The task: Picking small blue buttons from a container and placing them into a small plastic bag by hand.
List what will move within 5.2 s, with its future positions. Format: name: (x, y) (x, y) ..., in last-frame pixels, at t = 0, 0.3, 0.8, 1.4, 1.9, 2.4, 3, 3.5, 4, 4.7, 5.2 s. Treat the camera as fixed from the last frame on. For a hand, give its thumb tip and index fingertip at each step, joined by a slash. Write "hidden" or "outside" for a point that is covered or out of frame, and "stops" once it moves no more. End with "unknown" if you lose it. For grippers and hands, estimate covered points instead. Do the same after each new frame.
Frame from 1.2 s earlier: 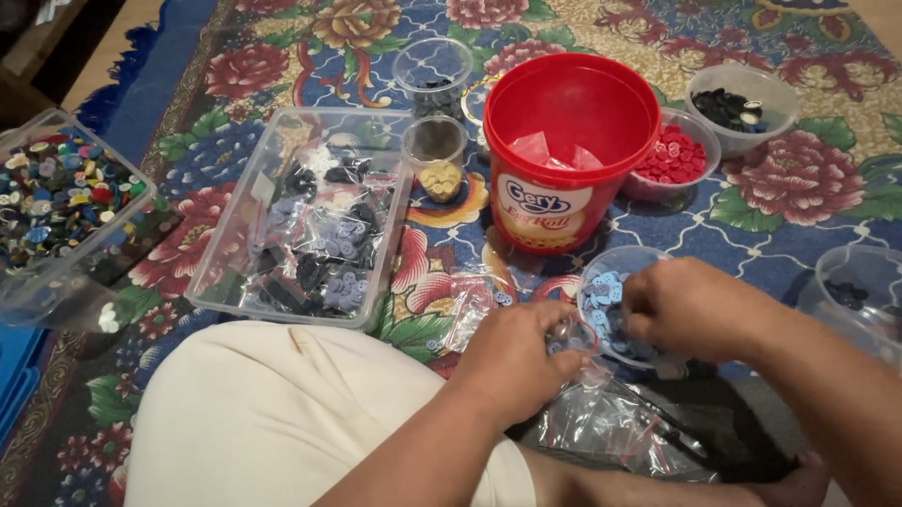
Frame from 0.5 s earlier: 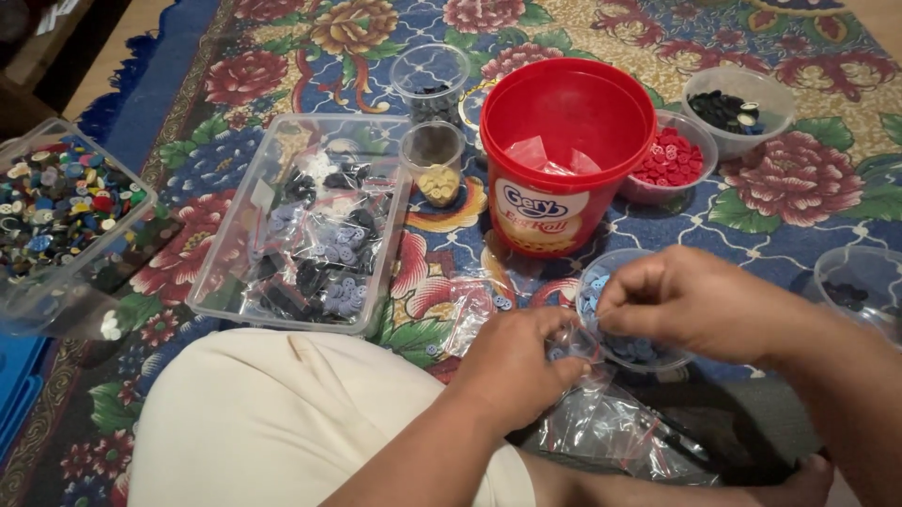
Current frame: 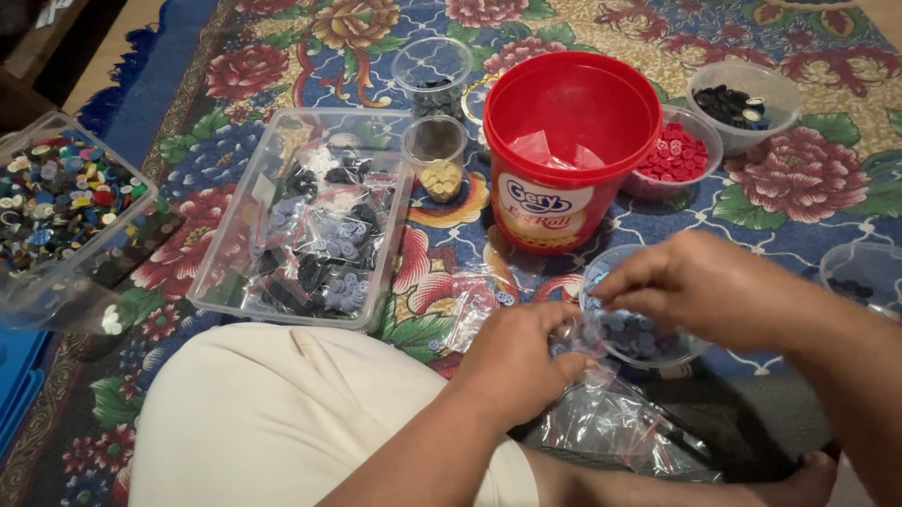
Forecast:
small blue button: hidden hidden hidden hidden hidden hidden hidden (618, 306) (594, 332) hidden hidden
left hand: (581, 366)/(579, 325) (577, 364)/(574, 325) (578, 365)/(572, 322) (579, 365)/(575, 324) (578, 365)/(578, 331) (581, 364)/(584, 331) (573, 361)/(573, 323) (574, 362)/(569, 314) (576, 365)/(568, 317) (579, 367)/(579, 328) (570, 331)/(572, 317)
right hand: (622, 314)/(603, 309) (631, 334)/(623, 319) (648, 313)/(642, 307) (633, 310)/(624, 306) (635, 324)/(633, 328) (620, 323)/(603, 328) (616, 327)/(608, 316) (631, 313)/(625, 323) (610, 338)/(606, 350) (592, 345)/(592, 355) (600, 333)/(597, 332)

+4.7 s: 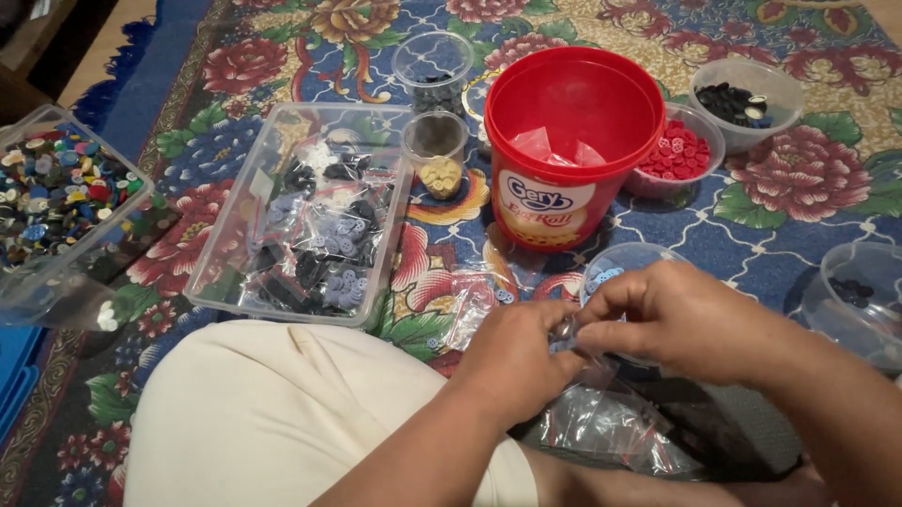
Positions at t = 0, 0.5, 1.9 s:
small clear zip bag with blue buttons: (568, 338) (576, 332) (551, 282)
left hand: (580, 366)/(579, 327) (570, 330)/(572, 316) (532, 281)/(543, 288)
right hand: (593, 344)/(592, 354) (600, 332)/(597, 331) (599, 333)/(590, 317)

